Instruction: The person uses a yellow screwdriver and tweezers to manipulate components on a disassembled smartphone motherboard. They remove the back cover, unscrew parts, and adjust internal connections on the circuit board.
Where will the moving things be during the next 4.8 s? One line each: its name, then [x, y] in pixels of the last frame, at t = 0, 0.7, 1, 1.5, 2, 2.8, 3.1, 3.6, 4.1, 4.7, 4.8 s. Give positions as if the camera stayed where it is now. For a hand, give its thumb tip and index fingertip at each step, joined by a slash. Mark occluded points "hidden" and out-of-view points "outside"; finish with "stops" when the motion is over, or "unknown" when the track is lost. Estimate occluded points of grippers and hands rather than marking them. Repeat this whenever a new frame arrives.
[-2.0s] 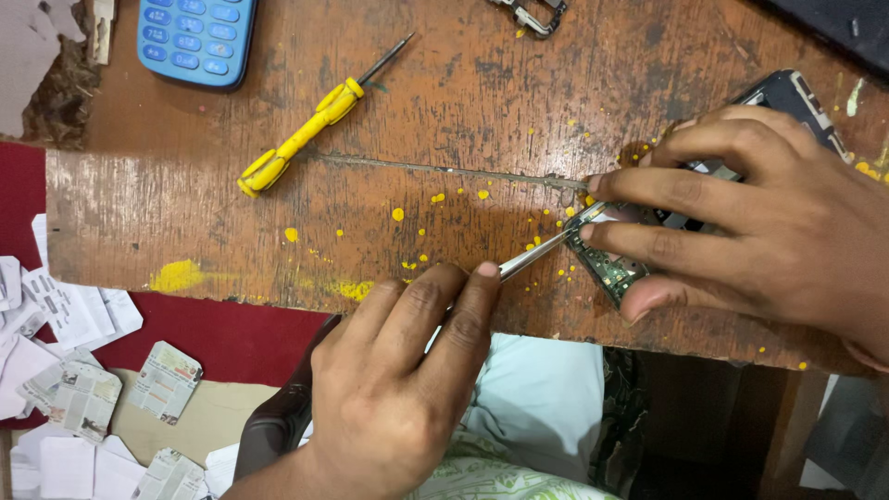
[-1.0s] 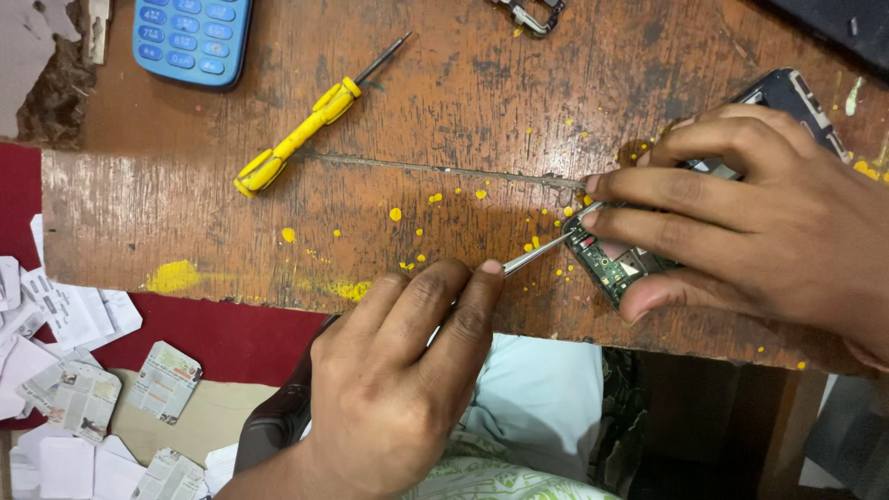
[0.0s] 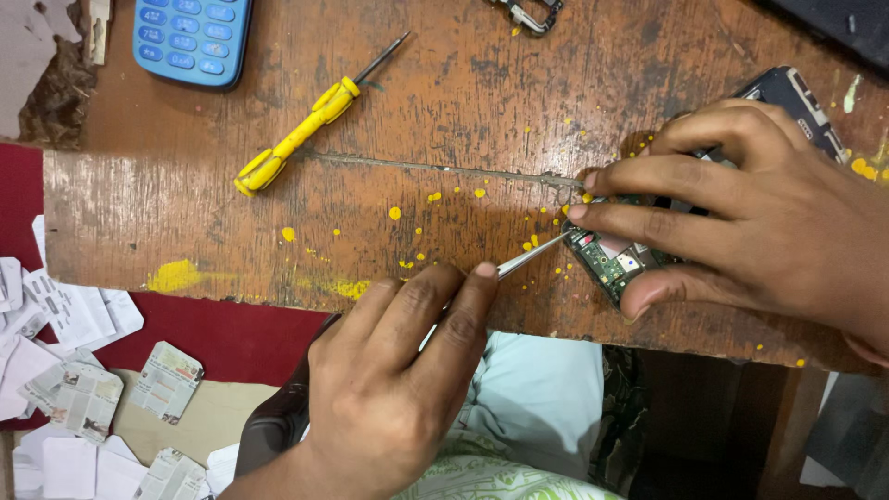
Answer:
metal tweezers: [500, 271] [498, 266] [502, 272] [502, 277] [434, 254] [416, 193] stops
disassembled smartphone with exposed motherboard: [704, 187] [700, 188] [697, 196] [694, 192] [692, 195] [686, 194] stops
left hand: [465, 319]/[480, 260] [475, 314]/[489, 257] [477, 311]/[492, 263] [478, 313]/[494, 267] [414, 265]/[408, 229] [539, 309]/[521, 240] [559, 308]/[527, 243] [560, 309]/[528, 233] [560, 306]/[535, 241] [561, 293]/[541, 238] [560, 293]/[540, 237]
right hand: [644, 322]/[588, 229] [645, 320]/[589, 227] [624, 302]/[588, 230] [612, 266]/[593, 228] [613, 260]/[605, 230] [619, 271]/[592, 240] [620, 281]/[594, 247] [616, 277]/[591, 248] [617, 284]/[594, 256] [609, 278]/[580, 248] [603, 277]/[579, 247]

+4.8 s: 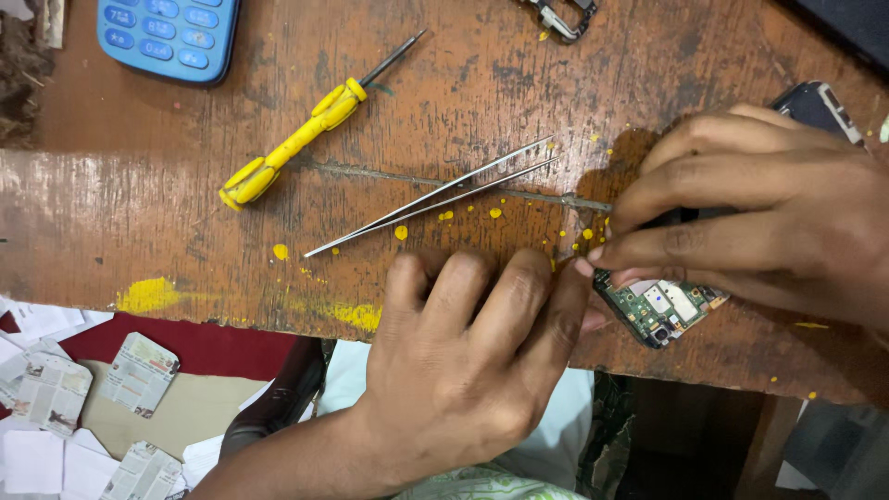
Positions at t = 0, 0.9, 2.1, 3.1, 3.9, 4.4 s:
yellow screwdriver: [313, 126] [313, 126] [313, 126] [313, 126] [313, 126] [325, 89]
disassembled smartphone with exposed motherboard: [729, 214] [733, 213] [735, 214] [752, 222] [728, 219] [744, 207]
left hand: [594, 322]/[578, 261] [583, 325]/[574, 261] [556, 342]/[573, 261] [583, 332]/[594, 268] [544, 330]/[559, 284] [295, 152]/[260, 58]
right hand: [629, 298]/[606, 265] [630, 295]/[609, 264] [677, 284]/[627, 263] [699, 303]/[635, 277] [674, 296]/[617, 255] [695, 337]/[622, 228]

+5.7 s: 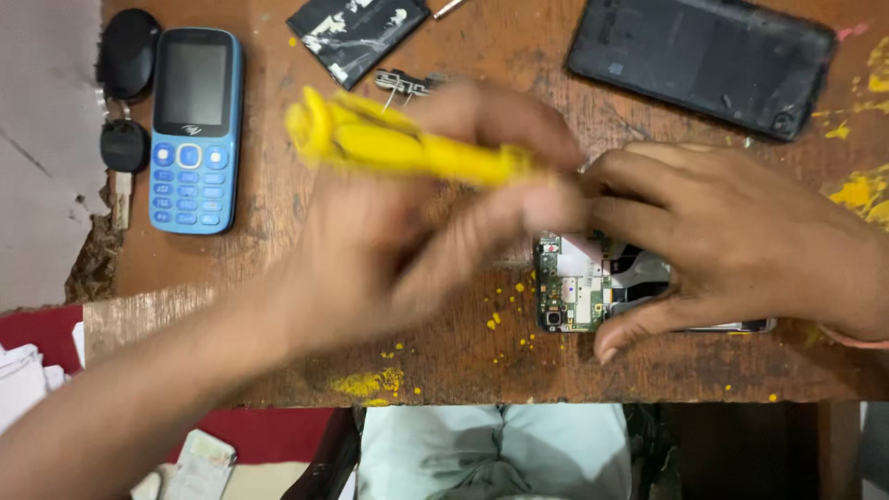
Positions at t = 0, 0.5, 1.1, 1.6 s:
yellow screwdriver: [465, 161] [495, 215] stops
left hand: [545, 203]/[551, 165] [531, 243]/[505, 189] [534, 243]/[513, 212] [539, 247]/[521, 208]
right hand: [624, 357]/[579, 230] [607, 338]/[581, 229] [597, 325]/[573, 237] [599, 327]/[573, 237]

